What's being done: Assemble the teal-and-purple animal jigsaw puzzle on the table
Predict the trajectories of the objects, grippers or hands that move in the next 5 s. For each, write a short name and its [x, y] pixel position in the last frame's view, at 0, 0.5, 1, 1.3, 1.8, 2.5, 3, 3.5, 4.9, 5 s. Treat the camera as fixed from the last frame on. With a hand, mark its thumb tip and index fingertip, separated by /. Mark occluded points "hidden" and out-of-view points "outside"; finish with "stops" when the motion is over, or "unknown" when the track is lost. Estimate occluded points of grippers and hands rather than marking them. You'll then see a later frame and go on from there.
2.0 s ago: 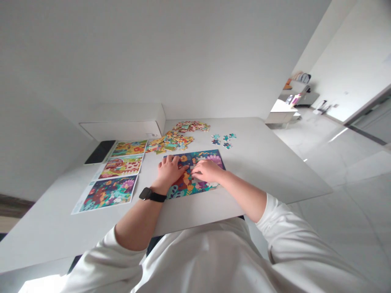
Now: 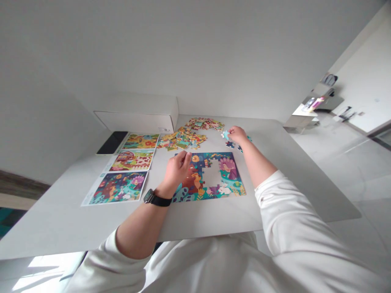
light teal puzzle piece: [225, 134] [218, 164] [211, 169] [211, 170] [210, 173] [214, 175] [218, 177] stops
left hand: [190, 153]/[185, 163] [208, 163]/[206, 161] [208, 168]/[201, 171] [209, 169]/[202, 171] [209, 170]/[203, 171] [213, 177]/[209, 174] [209, 179]/[210, 177] [211, 183]/[212, 179] [214, 191]/[217, 187] [214, 190]/[217, 188]
right hand: [228, 136]/[227, 133] [218, 163]/[221, 162] [222, 160]/[224, 162] [214, 176]/[213, 169] [214, 177]/[209, 170] [213, 175]/[216, 172] [220, 176]/[220, 175] [221, 176]/[219, 176] [219, 179]/[220, 173] [219, 179]/[221, 173]

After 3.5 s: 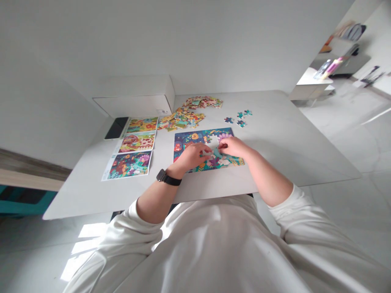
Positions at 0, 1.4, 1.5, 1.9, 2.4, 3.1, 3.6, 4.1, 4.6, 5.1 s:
teal patterned puzzle piece: [240, 115] [240, 115] [240, 115] [240, 115] [240, 115] [230, 108] [207, 142] [205, 145] [206, 150] [207, 152]
left hand: [210, 157]/[211, 154] [213, 164]/[217, 161] [213, 163]/[217, 161] [201, 145]/[199, 147] [195, 139]/[196, 139] [197, 137]/[196, 137] unknown
right hand: [220, 151]/[218, 151] [219, 154]/[220, 149] [219, 154]/[220, 149] [247, 122]/[248, 122] [241, 119]/[241, 115] [232, 110]/[237, 110] [210, 141]/[212, 141] [208, 142]/[210, 144] [207, 150]/[209, 147] [209, 155]/[211, 152]

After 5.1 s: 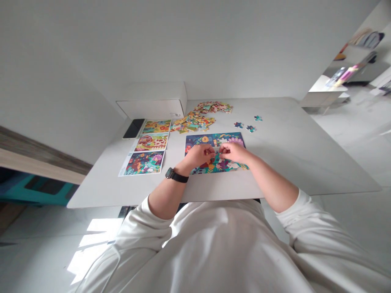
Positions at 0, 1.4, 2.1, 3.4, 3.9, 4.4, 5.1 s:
dark blue puzzle piece: [239, 125] [239, 125] [239, 125] [239, 125] [239, 125] [229, 125] [216, 143]
left hand: [214, 155]/[213, 156] [213, 160]/[213, 156] [213, 161]/[213, 156] [202, 136]/[201, 146] [201, 135]/[199, 130] [206, 137]/[207, 136] [214, 146]/[209, 149]
right hand: [218, 158]/[220, 155] [221, 158]/[220, 155] [221, 160]/[221, 157] [252, 124]/[251, 124] [239, 129]/[240, 126] [231, 129]/[234, 125] [220, 145]/[219, 143]

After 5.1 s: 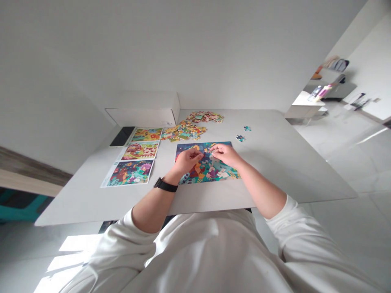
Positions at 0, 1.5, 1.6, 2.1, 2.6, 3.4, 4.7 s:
dark blue puzzle piece: [207, 152] [206, 153] [206, 153] [207, 151] [215, 146] [211, 149] [204, 156]
left hand: [204, 155]/[201, 158] [202, 153]/[202, 155] [201, 153]/[202, 154] [203, 152]/[199, 156] [198, 148]/[197, 151] [200, 152]/[198, 150] [199, 159]/[200, 154]
right hand: [211, 154]/[210, 152] [209, 155]/[211, 155] [210, 154]/[212, 155] [209, 154]/[213, 153] [218, 145]/[217, 144] [213, 147]/[218, 147] [212, 162]/[207, 160]

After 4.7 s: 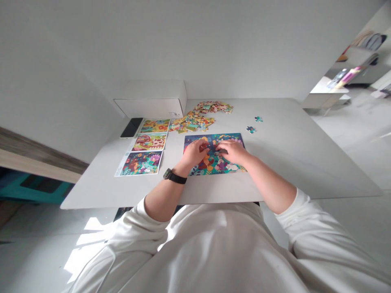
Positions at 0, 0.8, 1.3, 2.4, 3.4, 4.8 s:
navy and teal puzzle piece: [251, 129] [251, 129] [251, 129] [251, 129] [251, 131] [227, 137]
left hand: [207, 150]/[208, 146] [211, 157]/[214, 154] [212, 158]/[215, 156] [213, 160]/[217, 156] [207, 147]/[212, 143] [214, 142]/[208, 146]
right hand: [220, 154]/[215, 152] [220, 154]/[215, 153] [220, 157]/[215, 155] [221, 162]/[217, 158] [249, 133]/[252, 131] [231, 137]/[229, 133]

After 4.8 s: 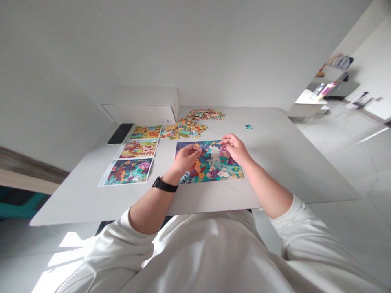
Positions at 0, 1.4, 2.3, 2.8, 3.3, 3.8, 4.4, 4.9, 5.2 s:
navy and teal puzzle piece: [219, 145] [216, 148] [213, 148] stops
left hand: [205, 150]/[199, 153] [214, 146]/[209, 150] [207, 147]/[208, 146] [207, 155]/[209, 148] [209, 157]/[210, 150] [210, 158]/[213, 153] [213, 159]/[216, 154] [213, 160]/[215, 156] [212, 157]/[215, 154]
right hand: [223, 145]/[221, 140] [221, 146]/[219, 145] [220, 154]/[213, 147] [219, 153]/[216, 150] [218, 153]/[214, 150] [218, 153]/[213, 152] [217, 157]/[213, 155] [219, 159]/[215, 158] [229, 143]/[224, 142]

